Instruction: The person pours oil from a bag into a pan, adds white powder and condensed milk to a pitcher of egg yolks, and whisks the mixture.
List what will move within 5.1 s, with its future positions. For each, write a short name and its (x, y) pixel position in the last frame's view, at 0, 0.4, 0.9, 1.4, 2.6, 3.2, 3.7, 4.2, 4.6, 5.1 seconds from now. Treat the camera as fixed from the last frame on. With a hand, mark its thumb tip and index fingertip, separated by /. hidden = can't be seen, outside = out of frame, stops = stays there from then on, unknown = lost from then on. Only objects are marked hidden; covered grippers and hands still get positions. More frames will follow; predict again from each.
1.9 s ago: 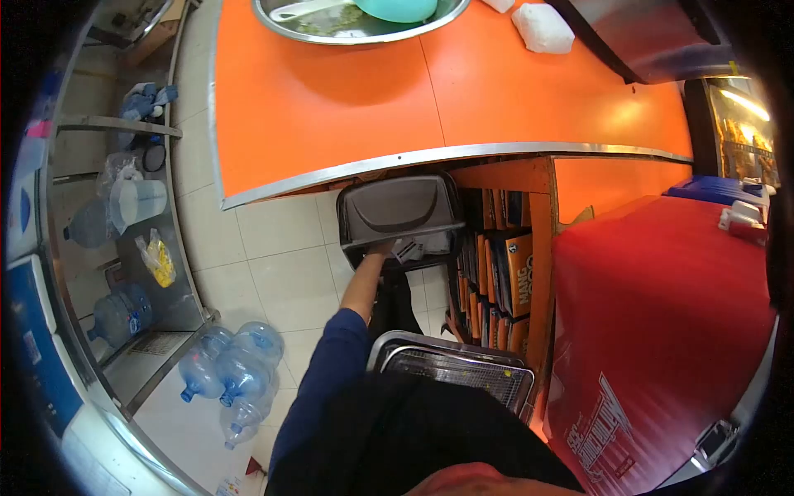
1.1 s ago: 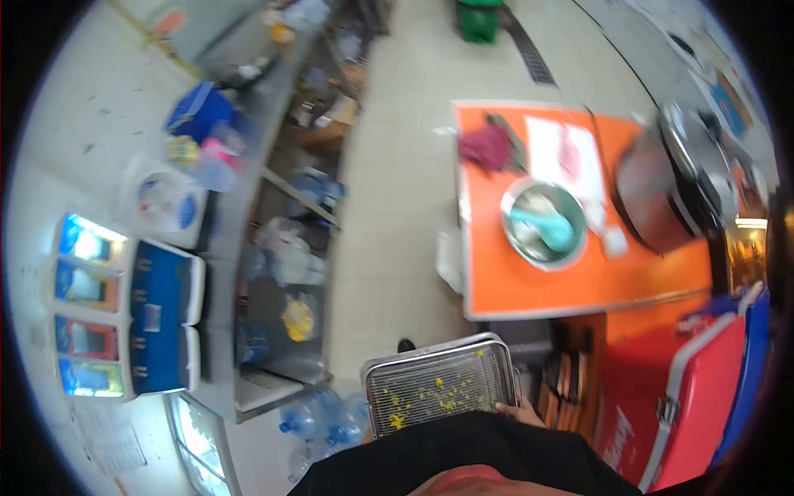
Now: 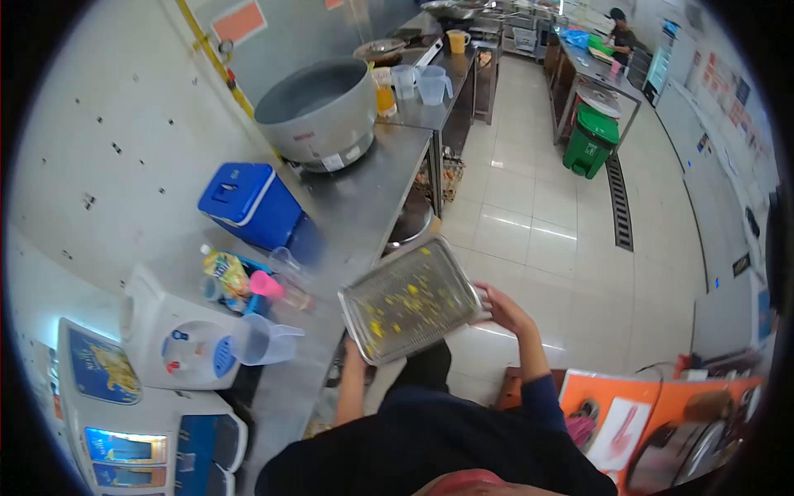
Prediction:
metal tray with wire rack: (411, 300) (390, 200) (385, 179) (390, 162) stops
small steel bowl: hidden (379, 51) (379, 51) (379, 51) (410, 19) (454, 57) stops
metal whisk: hidden hidden hidden (379, 45) (384, 53) (389, 48) (443, 23) (449, 27) (443, 34) (443, 37)
clear plastic wrap: hidden hidden hidden hidden hidden (456, 36) (456, 36) (461, 38) (462, 39) (455, 19)
left hand: (352, 317)/(368, 312) (358, 213)/(365, 211) (354, 195)/(358, 192) (404, 86)/(404, 90) (396, 42)/(390, 46) (401, 31)/(401, 37) (449, 8)/(449, 10) (454, 14)/(456, 17) (451, 20)/(452, 24) (450, 23)/(452, 26)
right hand: (491, 290)/(478, 286) (538, 290)/(535, 295) (560, 230)/(559, 238) (453, 56)/(451, 59) (422, 17)/(427, 20) (462, 53)/(468, 55) (461, 49)/(465, 54) (463, 44)/(463, 45) (464, 46)/(464, 47) (453, 24)/(452, 25)

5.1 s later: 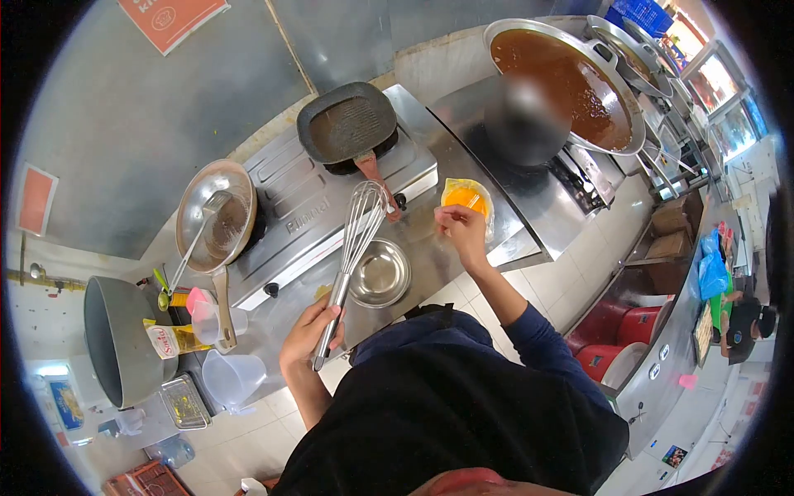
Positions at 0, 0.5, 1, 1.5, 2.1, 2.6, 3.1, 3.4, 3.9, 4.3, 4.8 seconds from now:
metal whisk: (349, 267) (363, 273) (394, 267) (450, 203) (423, 174) (459, 227) (448, 208) stops
clear plastic wrap: (464, 198) (455, 167) (529, 172) (616, 291) outside outside (591, 489) hidden hidden hidden hidden
left hand: (338, 302)/(342, 310) (350, 308)/(353, 317) (380, 296)/(382, 301) (460, 215)/(445, 216) (429, 203)/(423, 195) (538, 352)/(540, 342) (507, 428)/(504, 427) (445, 456)/(442, 457) (441, 463)/(439, 460) (418, 472)/(421, 469) (363, 423)/(364, 419)
right hand: (444, 210)/(440, 209) (461, 140)/(457, 136) (581, 163)/(583, 160) (641, 312)/(642, 307) outside outside (578, 491)/(576, 490) (576, 460)/(582, 456) (528, 452)/(529, 451) (505, 397)/(499, 395) (474, 232)/(477, 231)

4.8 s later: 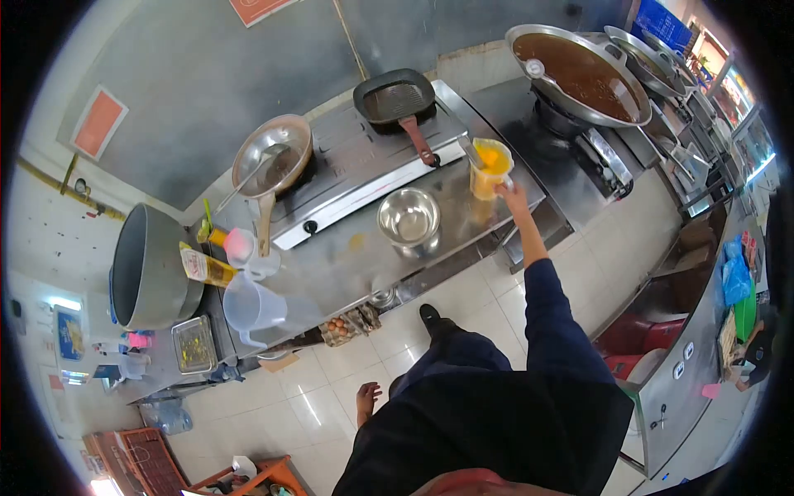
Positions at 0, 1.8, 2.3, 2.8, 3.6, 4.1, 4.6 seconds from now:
metal whisk: (473, 154) hidden hidden hidden (321, 288) (298, 299) (224, 312)
pitcher of egg yolks: (489, 169) hidden hidden hidden (335, 266) (297, 290) (293, 293)

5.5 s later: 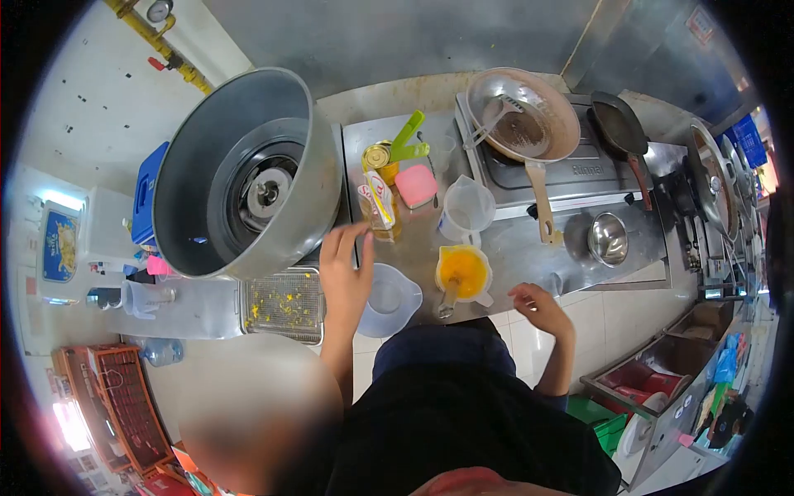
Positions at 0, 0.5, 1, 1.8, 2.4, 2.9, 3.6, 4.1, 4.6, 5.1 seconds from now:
bag of cooking oil: (378, 205) (380, 205) (405, 150) (537, 136) (541, 218) (622, 302) (554, 284) (557, 273) (556, 269) (549, 265)
small yellow packaging strip: hidden hidden hidden hidden hidden hidden (584, 294) (578, 273) (605, 259) (573, 263)
left hand: (371, 236)/(360, 224) (384, 201)/(372, 204) (414, 117)/(433, 101) (560, 92)/(577, 87) (582, 172)/(600, 170) (616, 287)/(628, 283) (558, 296)/(567, 289) (586, 267)/(584, 265) (583, 263)/(583, 262) (579, 269)/(584, 266)
right hand: (517, 297)/(515, 294) (571, 238)/(571, 247) (560, 181)/(555, 162) (636, 113)/(634, 100) (696, 170)/(693, 157) (653, 310)/(657, 296) (587, 284)/(588, 287) (583, 260)/(581, 274) (616, 246)/(613, 254) (576, 291)/(571, 250)

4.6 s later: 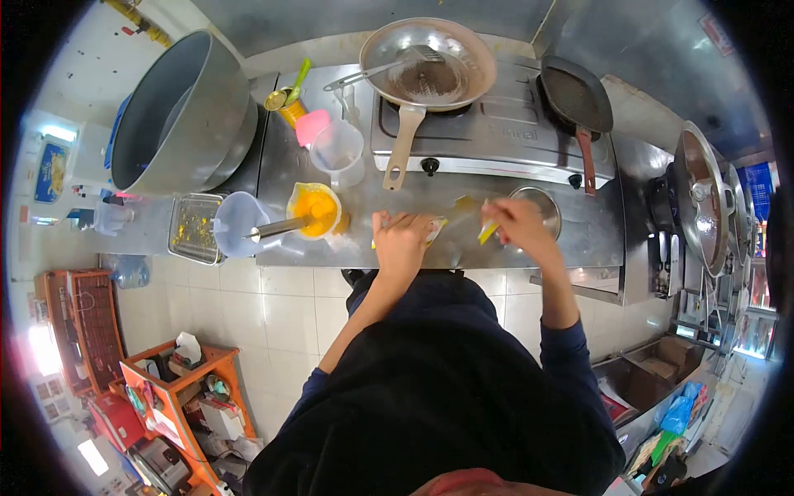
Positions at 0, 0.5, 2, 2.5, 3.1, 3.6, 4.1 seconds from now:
bag of cooking oil: (426, 231) (427, 226) (428, 130) (430, 104) (350, 15) (202, 126) (233, 138)
left hand: (428, 221)/(429, 220) (413, 226)/(419, 222) (434, 41)/(422, 44) (459, 18)/(446, 22) outside (159, 87)/(159, 94) (204, 121)/(204, 124)
right hand: (484, 211)/(486, 223) (442, 260)/(447, 211) (470, 112)/(433, 122) (475, 116)/(443, 120) (427, 162)/(432, 173) (433, 169)/(444, 161) (426, 174)/(433, 163)

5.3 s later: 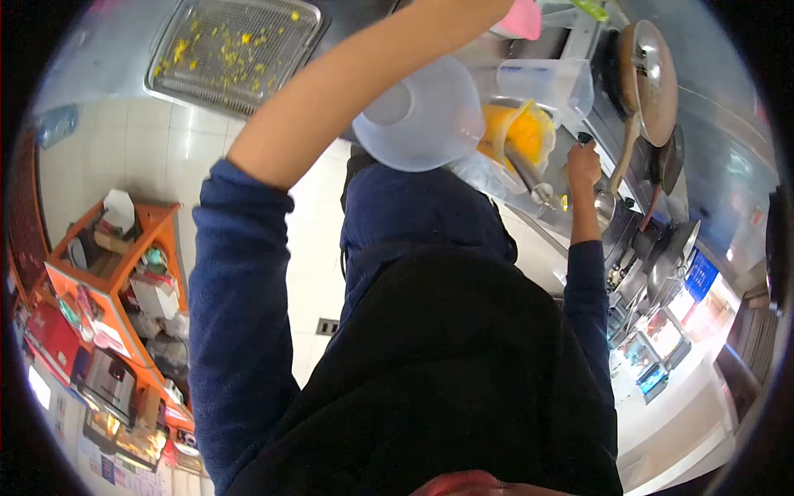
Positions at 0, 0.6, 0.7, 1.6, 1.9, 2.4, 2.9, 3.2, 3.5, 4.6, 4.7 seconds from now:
small clear measuring cup: (546, 87) (555, 85) (555, 85) (583, 65) stops
square container of white powder: hidden (523, 24) (515, 22) (604, 102) (625, 212) (596, 245) (566, 238) (541, 246) (507, 261) (252, 176) (247, 169)
pink square lid: (519, 17) (532, 17) (525, 18) (624, 110) (648, 226) (614, 257) (591, 223) (530, 169) stops

